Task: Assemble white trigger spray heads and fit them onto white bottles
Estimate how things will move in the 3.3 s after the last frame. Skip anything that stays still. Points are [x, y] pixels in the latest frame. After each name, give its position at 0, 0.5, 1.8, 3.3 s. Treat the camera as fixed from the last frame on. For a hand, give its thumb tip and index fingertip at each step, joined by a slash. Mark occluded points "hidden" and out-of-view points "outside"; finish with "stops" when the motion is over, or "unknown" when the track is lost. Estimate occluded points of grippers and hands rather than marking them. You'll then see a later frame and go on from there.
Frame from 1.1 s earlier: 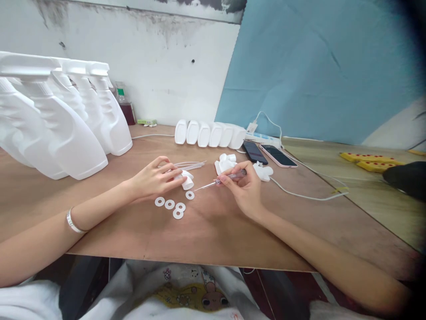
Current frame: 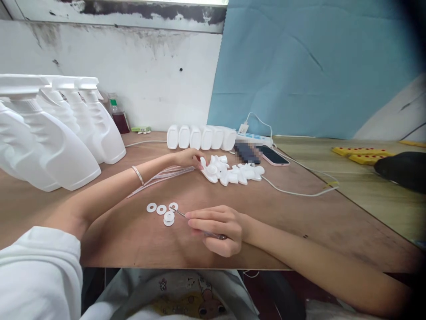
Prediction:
small clear-handled screwdriver: [200, 227] [199, 217] [186, 209] [185, 209]
white plastic bottle: [108, 133] [108, 133] [116, 135] [200, 137]
white trigger spray head: [88, 85] [88, 85] [117, 92] [128, 32]
left hand: [203, 169]/[206, 166] [208, 166]/[209, 161] [133, 100]/[126, 86] [175, 47]/[175, 61]
right hand: [200, 233]/[213, 244] [196, 224]/[209, 233] [188, 222]/[186, 207] [208, 179]/[225, 165]

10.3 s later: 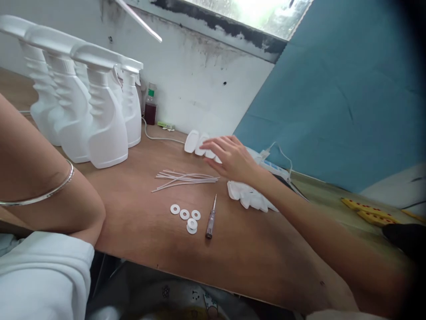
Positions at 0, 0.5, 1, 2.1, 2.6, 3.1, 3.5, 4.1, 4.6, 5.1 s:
white trigger spray head: hidden [264, 199] [246, 215] [244, 218] [245, 221] [245, 222] [250, 219] stops
thin white dip tube: hidden [202, 150] [193, 191] [194, 194] [197, 194] [198, 192] [173, 167] [186, 175] hidden hidden
bunch of thin white dip tubes: [185, 179] [185, 179] [185, 179] [185, 179] [185, 179] [185, 179] [185, 179] [185, 179] [191, 182] [193, 181]
right hand: [207, 158]/[203, 149] [291, 197]/[246, 188] [231, 222]/[226, 221] [233, 225]/[224, 209] [233, 228]/[226, 214] [236, 225]/[227, 215] [245, 222]/[234, 210] stops

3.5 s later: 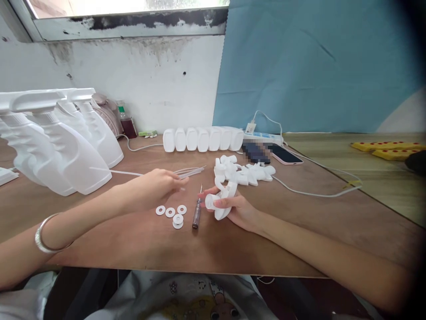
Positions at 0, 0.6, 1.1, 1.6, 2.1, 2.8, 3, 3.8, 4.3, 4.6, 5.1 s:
thin white dip tube: [133, 174] [167, 176] hidden hidden hidden hidden hidden hidden hidden hidden hidden
bunch of thin white dip tubes: [183, 172] [183, 172] [171, 181] [173, 180] [158, 146] [153, 146] [149, 142] [142, 143] [145, 140] [155, 149] [149, 137]
left hand: [179, 189]/[191, 188] [195, 171]/[189, 167] [179, 183]/[187, 172] [179, 183]/[183, 179] [179, 138]/[171, 142] [168, 131]/[159, 139] [165, 128]/[154, 135] [167, 130]/[151, 132] [167, 128]/[152, 135] [179, 142]/[165, 148] [170, 132]/[156, 139]

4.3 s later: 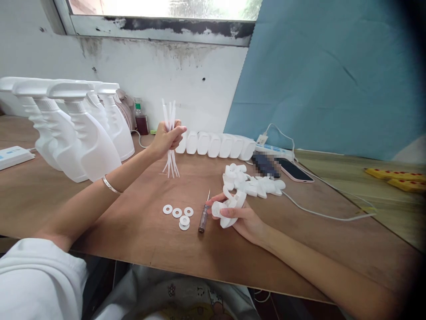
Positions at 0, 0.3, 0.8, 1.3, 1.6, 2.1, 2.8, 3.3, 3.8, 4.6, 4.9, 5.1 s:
bunch of thin white dip tubes: [170, 139] [178, 148] [173, 136] [170, 141] [176, 140] [177, 140] [180, 146] [182, 145] [191, 154] [182, 144] [182, 148] [183, 148]
left hand: [187, 130]/[172, 134] [195, 145]/[180, 148] [188, 134]/[174, 139] [182, 134]/[169, 142] [192, 142]/[177, 144] [192, 142]/[176, 144] [194, 150]/[179, 151] [197, 151]/[181, 152] [206, 163]/[190, 164] [197, 153]/[183, 156] [195, 155]/[181, 158] [197, 158]/[182, 160]

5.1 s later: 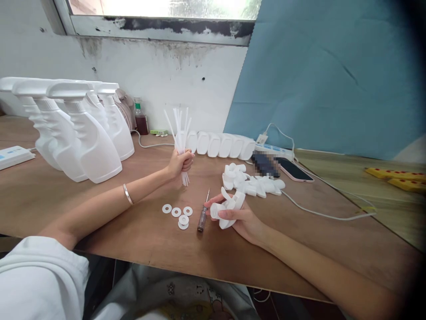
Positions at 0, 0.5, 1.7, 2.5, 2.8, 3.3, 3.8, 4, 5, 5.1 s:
small clear-handled screwdriver: [202, 214] [202, 214] [202, 214] [202, 214] [202, 214] [202, 214] [202, 214] [204, 218] [212, 232] [212, 232]
white trigger spray head: [226, 209] [226, 208] [226, 209] [227, 209] [226, 208] [220, 205] [199, 188] [186, 175] [195, 197] [195, 197]
bunch of thin white dip tubes: [182, 148] [190, 153] [195, 154] [176, 179] stops
left hand: [196, 157]/[182, 159] [202, 167]/[187, 168] [202, 169]/[189, 173] [178, 184]/[162, 182] [175, 186]/[161, 181] [193, 216]/[200, 192] [198, 198]/[201, 190] [187, 184]/[182, 181] [190, 203]/[181, 197] [190, 203]/[181, 197]
right hand: [219, 215]/[212, 204] [220, 215]/[213, 204] [219, 215]/[212, 205] [219, 215]/[211, 205] [218, 215]/[211, 205] [212, 212]/[214, 196] [215, 217]/[208, 192] [214, 217]/[198, 217] [210, 232]/[204, 236] [208, 229]/[205, 232]

